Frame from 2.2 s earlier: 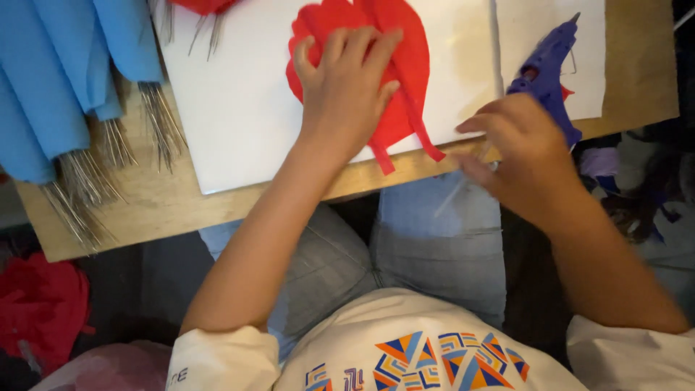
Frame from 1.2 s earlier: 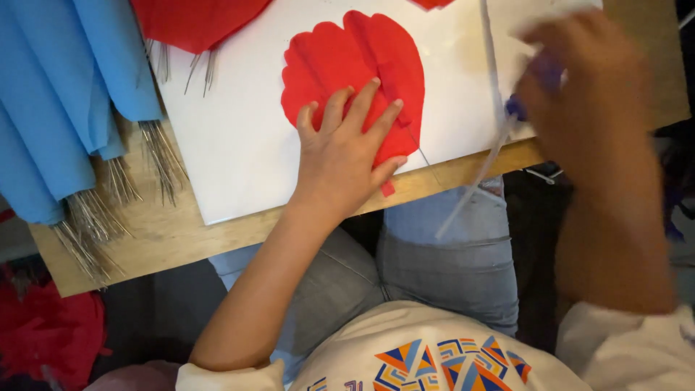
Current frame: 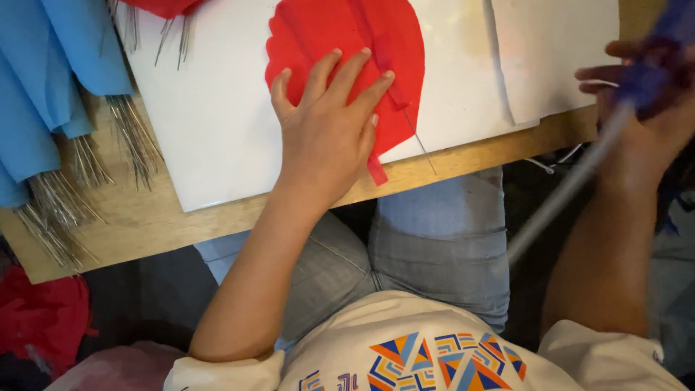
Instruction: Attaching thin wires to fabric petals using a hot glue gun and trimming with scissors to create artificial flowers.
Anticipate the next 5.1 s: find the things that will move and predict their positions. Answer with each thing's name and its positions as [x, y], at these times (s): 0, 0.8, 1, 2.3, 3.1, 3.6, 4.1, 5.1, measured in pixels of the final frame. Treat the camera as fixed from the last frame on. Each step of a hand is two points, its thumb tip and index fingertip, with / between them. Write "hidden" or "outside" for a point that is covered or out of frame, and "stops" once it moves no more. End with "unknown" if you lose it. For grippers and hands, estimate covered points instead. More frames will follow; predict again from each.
blue hot glue gun: [655, 60] [488, 150] [487, 150] [485, 155] [488, 163] [490, 166] [490, 167] [547, 76]
right hand: [682, 54]/[643, 59] [479, 169]/[478, 193] [478, 171]/[479, 190] [481, 180]/[496, 188] [484, 184]/[483, 163] [486, 190]/[487, 170] [488, 195]/[490, 185] [558, 114]/[594, 59]

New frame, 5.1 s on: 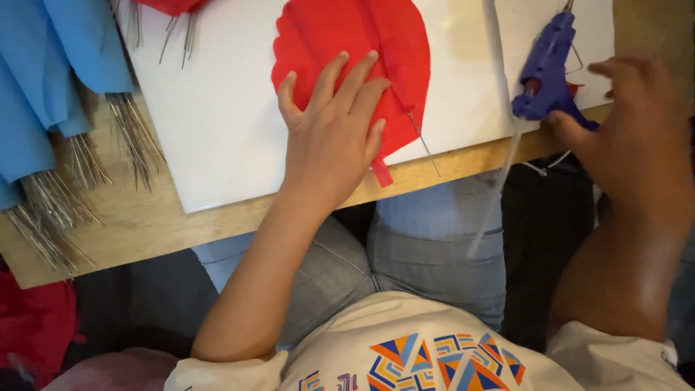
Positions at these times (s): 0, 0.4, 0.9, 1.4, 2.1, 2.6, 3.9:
left hand: [377, 122]/[384, 86] [378, 123]/[375, 50] [375, 121]/[391, 81] [378, 119]/[393, 79] [420, 133]/[393, 88] [418, 129]/[395, 86] [423, 176]/[394, 75]
right hand: [558, 118]/[593, 66] [422, 48]/[414, 26] [424, 117]/[434, 99] [433, 149]/[439, 153] [434, 152]/[444, 161] [462, 129]/[415, 108] [437, 172]/[416, 120]

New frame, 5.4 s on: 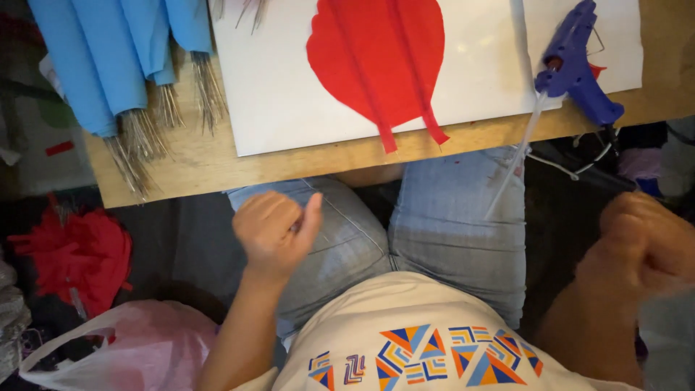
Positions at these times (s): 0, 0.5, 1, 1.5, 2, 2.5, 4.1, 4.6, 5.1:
red fabric petal with wires and strips: [376, 52] [379, 46] [387, 59] [380, 56] [379, 58] [381, 58] [391, 66] [384, 85] [379, 191]
left hand: [316, 192]/[292, 229] [405, 181]/[439, 96] [382, 138]/[375, 43] [388, 101]/[372, 36] [393, 110]/[372, 36] [394, 111]/[373, 38] [352, 259]/[299, 120] [404, 165]/[412, 141] [363, 152]/[388, 135]
right hand: [637, 215]/[629, 267] [648, 197]/[635, 253] [465, 105]/[469, 101] [465, 55]/[475, 51] [484, 63]/[485, 53] [444, 56]/[440, 59] [401, 362]/[341, 324] [549, 187]/[552, 167] [670, 137]/outside

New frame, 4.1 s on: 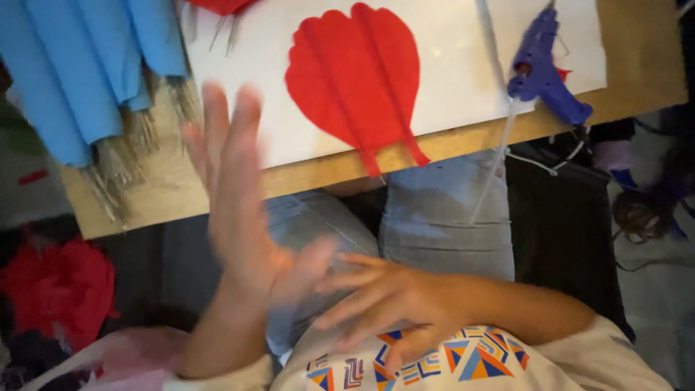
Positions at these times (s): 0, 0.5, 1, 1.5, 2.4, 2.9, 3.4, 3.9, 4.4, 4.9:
red fabric petal with wires and strips: [354, 76] [355, 92] [350, 203] [372, 176] [368, 184] [325, 182] [332, 177] stops
blue hot glue gun: [540, 68] [540, 68] [540, 68] [540, 68] [540, 68] [540, 68] [590, 34] [604, 16] [610, 11] [596, 13]
white paper sheet: [548, 35] [548, 35] [548, 35] [548, 35] [548, 35] [548, 35] outside outside outside outside
left hand: [333, 271]/[268, 135] [382, 169]/[388, 145] [331, 165]/[357, 144] [354, 123]/[372, 106] [354, 142]/[357, 148] [276, 159]/[280, 180] [283, 156]/[292, 169] [282, 161]/[295, 175] [285, 163]/[297, 173] [292, 162]/[300, 179]
right hand: [392, 368]/[331, 335] [521, 181]/[522, 161] [628, 125]/[646, 65] [415, 119]/[407, 98] [407, 155]/[409, 126] [563, 99]/[590, 51] [572, 76]/[609, 29] [596, 59]/[638, 6] [592, 59]/outside [591, 56]/outside

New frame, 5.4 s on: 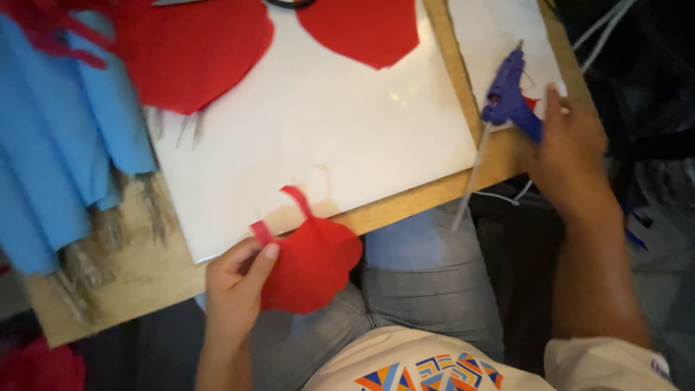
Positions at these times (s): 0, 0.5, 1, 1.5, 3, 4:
red fabric petal with wires and strips: [308, 263] [322, 273] [329, 277] [321, 279] [375, 354] [402, 362]
white paper sheet: [505, 46] [510, 68] stops
black-handled scissors: [261, 2] [261, 2] [261, 2] outside [412, 202] [424, 246]
left hand: [275, 245]/[283, 245] [315, 247]/[323, 249] [323, 267]/[330, 253] [305, 250]/[309, 254] [370, 319]/[377, 305] [406, 358]/[385, 353]
right hand: [528, 147]/[554, 85] [345, 244]/[338, 212] [319, 268]/[332, 268] outside [407, 298]/[388, 209] [394, 321]/[398, 258]

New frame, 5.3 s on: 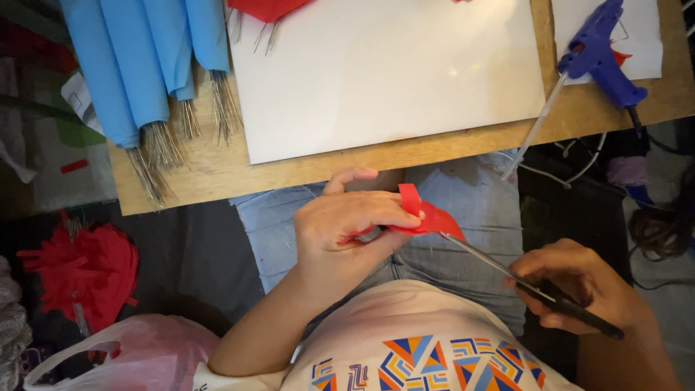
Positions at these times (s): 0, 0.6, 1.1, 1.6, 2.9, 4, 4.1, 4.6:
red fabric petal with wires and strips: [429, 220] [426, 231] [428, 231] [428, 233] [437, 248] [427, 243] [427, 235] [425, 237]
black-handled scissors: [521, 282] [509, 274] [505, 268] [501, 264] [502, 265] [506, 235] [521, 221] [474, 150]
left hand: [416, 221]/[412, 226] [429, 231]/[424, 196] [430, 227]/[425, 192] [429, 221]/[430, 192] [436, 234]/[425, 221] [429, 208]/[436, 202] [422, 201]/[428, 193] [428, 213]/[436, 183]
right hand: [543, 327]/[509, 286] [524, 314]/[495, 283] [514, 305]/[489, 282] [517, 304]/[482, 279] [513, 300]/[495, 286] [540, 285]/[487, 249] [545, 269]/[496, 232] [435, 192]/[446, 151]

